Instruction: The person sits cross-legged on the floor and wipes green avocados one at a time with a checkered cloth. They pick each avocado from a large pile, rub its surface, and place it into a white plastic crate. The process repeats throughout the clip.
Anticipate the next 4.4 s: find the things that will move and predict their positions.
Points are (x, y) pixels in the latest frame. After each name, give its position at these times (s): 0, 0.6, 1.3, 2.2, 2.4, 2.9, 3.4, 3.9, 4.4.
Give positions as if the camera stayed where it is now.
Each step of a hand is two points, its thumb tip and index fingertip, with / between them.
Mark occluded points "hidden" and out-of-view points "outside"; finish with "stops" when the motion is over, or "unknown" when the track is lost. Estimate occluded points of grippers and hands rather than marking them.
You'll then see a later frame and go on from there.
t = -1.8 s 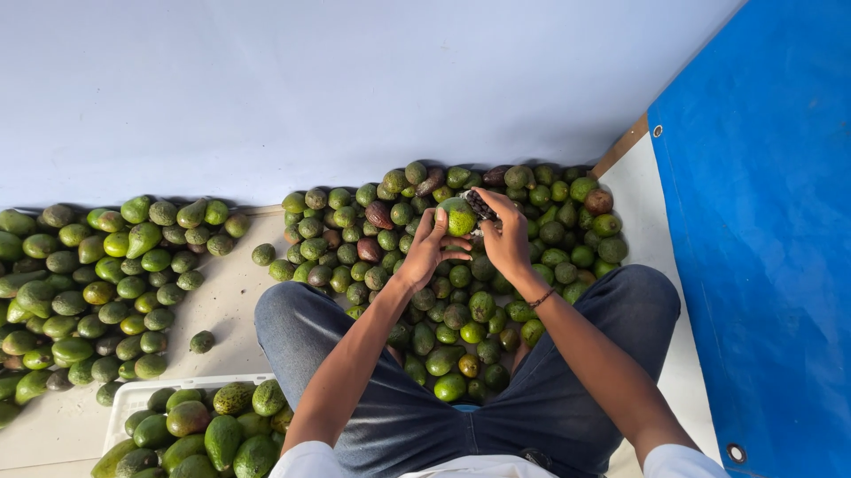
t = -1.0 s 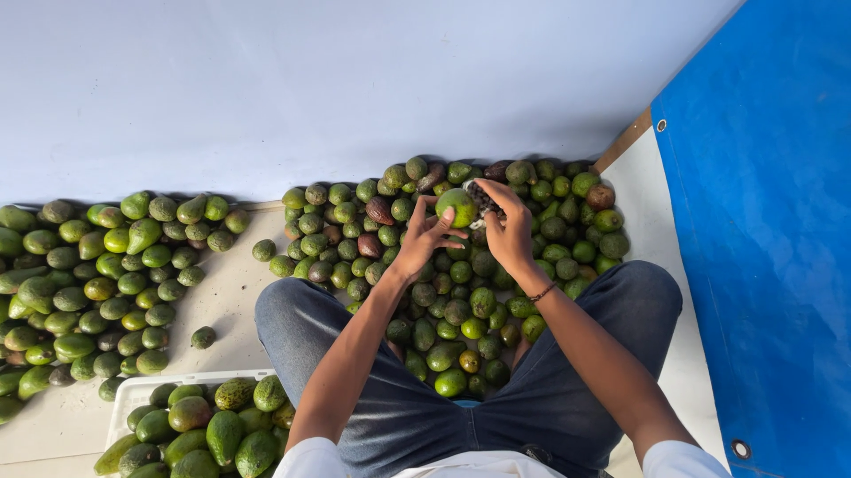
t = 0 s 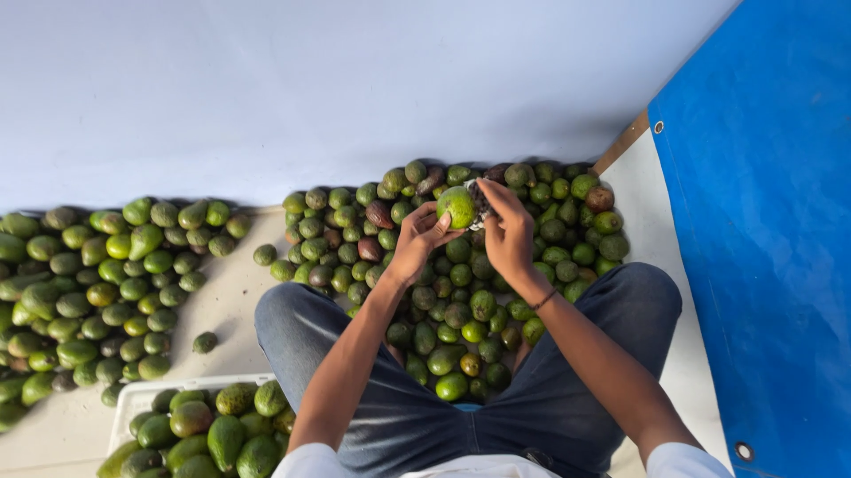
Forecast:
right hand: (494, 212)/(475, 180) (493, 212)/(469, 185) (487, 221)/(457, 203) (489, 221)/(474, 190) (488, 224)/(463, 198) (488, 219)/(469, 190) (486, 220)/(465, 192) (483, 224)/(453, 204) (489, 213)/(467, 190)

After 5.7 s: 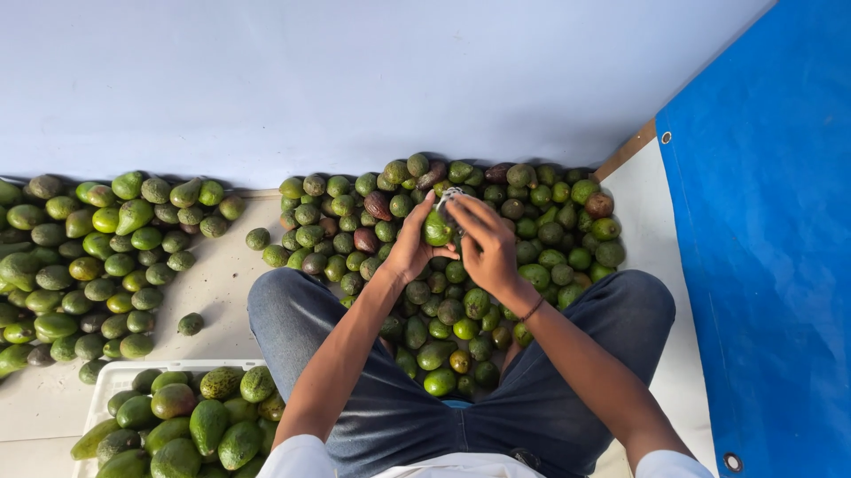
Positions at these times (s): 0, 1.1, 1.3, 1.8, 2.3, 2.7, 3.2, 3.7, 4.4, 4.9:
black-and-white checkered cloth: (451, 204) (474, 230) (479, 230) (533, 196) (654, 167) (661, 162) (655, 160) (641, 160) (627, 155) (493, 190)
round bright green avocado: (439, 226) outside outside outside hidden hidden hidden hidden hidden hidden
oval dark green avocado: (460, 171) (460, 171) (460, 171) (460, 171) (460, 171) (460, 171) (460, 171) hidden hidden (466, 201)
left hand: (432, 190)/(448, 210) outside outside (320, 280)/(319, 279) (477, 222)/(470, 201) (478, 224)/(477, 201) (508, 201)/(507, 172) (453, 177)/(464, 158) (467, 175)/(465, 164) (452, 195)/(458, 192)
right hand: (471, 226)/(444, 201) (490, 233)/(474, 208) (495, 234)/(478, 209) (547, 205)/(544, 173) (663, 183)/(686, 149) (667, 176)/(694, 142) (663, 176)/(689, 143) (653, 174)/(678, 142) (637, 170)/(657, 136) (498, 202)/(490, 156)

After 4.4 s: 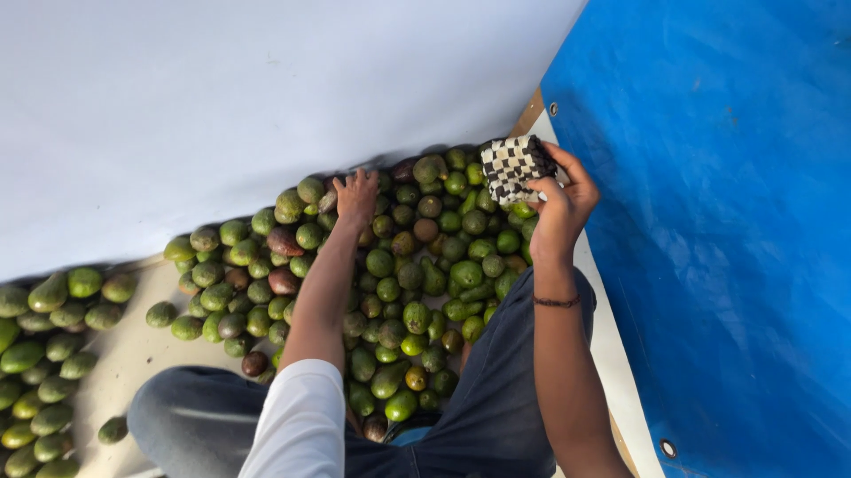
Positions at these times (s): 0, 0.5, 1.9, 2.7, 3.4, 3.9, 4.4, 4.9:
black-and-white checkered cloth: (517, 169) (386, 239) (346, 271) (334, 270) (327, 282) (334, 267) (346, 277) (342, 270)
oval dark green avocado: hidden (361, 257) (332, 304) (325, 286) (324, 297) (332, 286) (316, 291) (320, 289)
left hand: (375, 191)/(370, 180) (346, 251)/(355, 240) (320, 294)/(332, 281) (317, 279)/(328, 267) (307, 275)/(335, 273) (319, 275)/(335, 265) (313, 283)/(320, 271) (327, 283)/(327, 274)
right hand: (532, 183)/(543, 141) (397, 249)/(368, 205) (381, 290)/(338, 279) (369, 292)/(316, 283) (364, 301)/(309, 302) (373, 284)/(321, 277) (369, 285)/(331, 267) (375, 293)/(328, 288)

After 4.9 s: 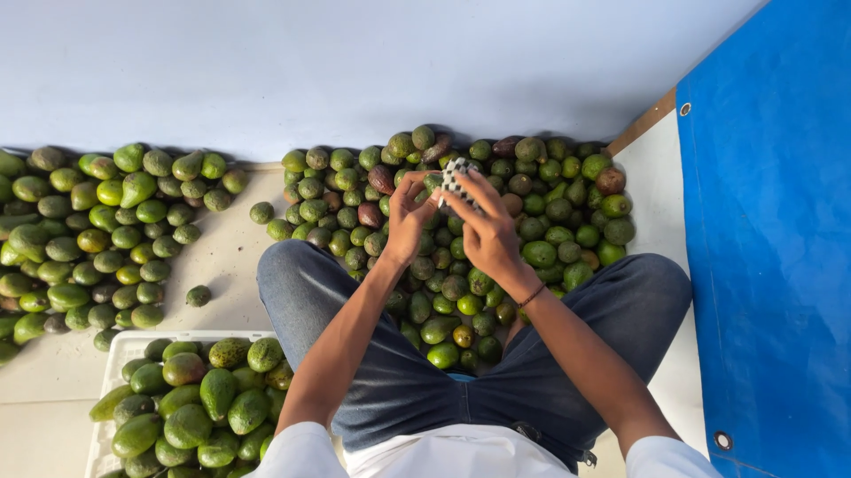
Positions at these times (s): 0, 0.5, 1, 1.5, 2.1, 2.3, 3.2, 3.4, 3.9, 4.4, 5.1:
black-and-white checkered cloth: (456, 181) (459, 189) (469, 194) (467, 190) (472, 195) (466, 189) stops
oval dark green avocado: (437, 187) (440, 196) (441, 202) (448, 209) (447, 193) (444, 197) (450, 206) (447, 205) (452, 209) (445, 202) (445, 200)
left hand: (442, 186)/(442, 180) (438, 194)/(433, 193) (444, 199)/(434, 198) (462, 214)/(450, 197) (435, 187)/(445, 185) (435, 190)/(445, 188) (431, 189)/(437, 186) (430, 187)/(442, 201) (438, 188)/(461, 193) (427, 187)/(450, 189) (431, 186)/(449, 188)
right hand: (475, 211)/(442, 191) (478, 211)/(450, 185) (483, 208)/(466, 181) (484, 212)/(462, 184) (474, 209)/(477, 175) (481, 210)/(465, 186) (488, 206)/(468, 192) (477, 207)/(457, 189) (481, 200)/(462, 177) (480, 208)/(462, 183) (481, 199)/(461, 176)

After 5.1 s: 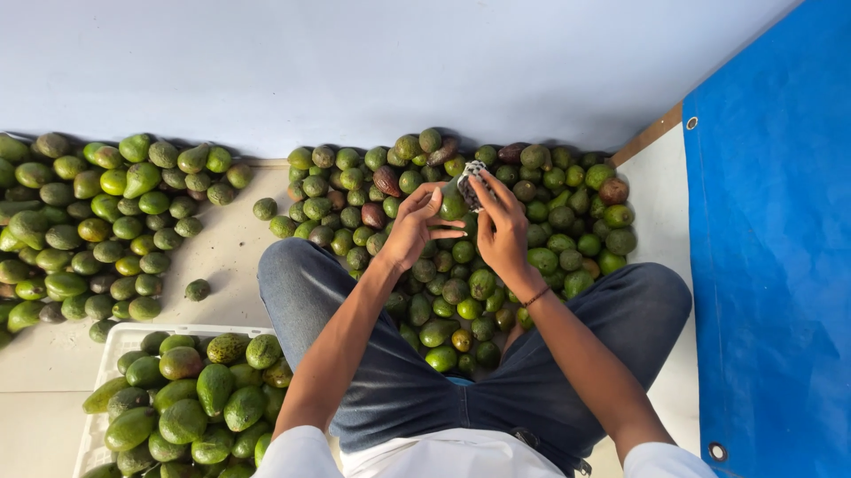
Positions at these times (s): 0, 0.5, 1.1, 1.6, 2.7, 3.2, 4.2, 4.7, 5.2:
black-and-white checkered cloth: (472, 185) (461, 190) (473, 188) (465, 187) (466, 187) (457, 197) (469, 187) (472, 185) (479, 184)
left hand: (439, 187)/(456, 189) (436, 186)/(452, 185) (430, 186)/(455, 192) (446, 192)/(453, 199) (428, 187)/(457, 217) (429, 187)/(460, 211) (438, 194)/(462, 204) (449, 201)/(441, 194) (463, 210)/(464, 196)
right hand: (488, 202)/(469, 178) (467, 218)/(442, 207) (486, 206)/(474, 179) (470, 217)/(452, 192) (477, 213)/(460, 198) (467, 229)/(443, 220) (477, 216)/(456, 203) (482, 211)/(464, 197) (491, 208)/(472, 191)

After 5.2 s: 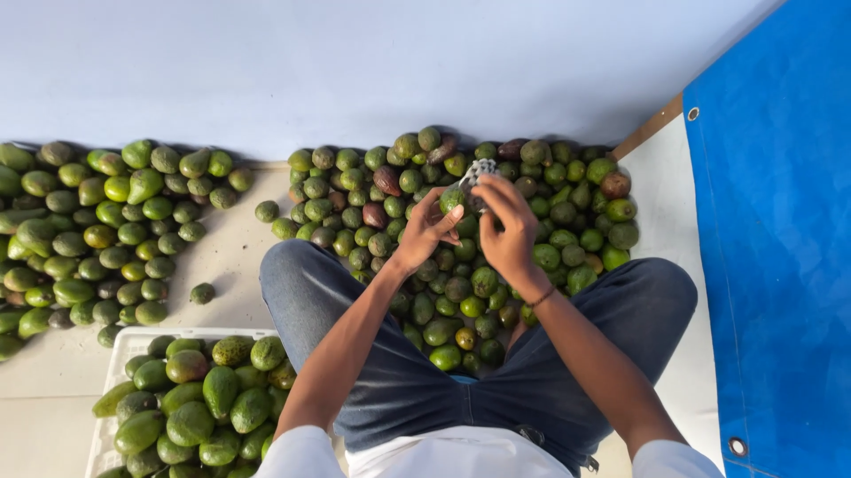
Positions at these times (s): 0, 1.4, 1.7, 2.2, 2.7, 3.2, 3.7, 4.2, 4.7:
black-and-white checkered cloth: (477, 181) (461, 188) (453, 202) (472, 183) (473, 189) (469, 191) (481, 209) (469, 232) (488, 216)
oval dark green avocado: (453, 200) (438, 205) (437, 190) (455, 194) (455, 201) (453, 204) (454, 198) (418, 195) (224, 378)
left hand: (462, 207)/(463, 194) (413, 182)/(447, 197) (423, 184)/(438, 187) (445, 188)/(462, 184) (443, 189)/(464, 187) (447, 196)/(460, 200) (461, 209)/(452, 189) (430, 207)/(409, 192) (228, 373)/(224, 369)
right hand: (490, 205)/(470, 188) (476, 207)/(458, 193) (459, 234)/(434, 229) (487, 202)/(471, 186) (488, 206)/(472, 188) (484, 215)/(464, 200) (491, 216)/(492, 188) (489, 230)/(478, 209) (513, 217)/(501, 198)

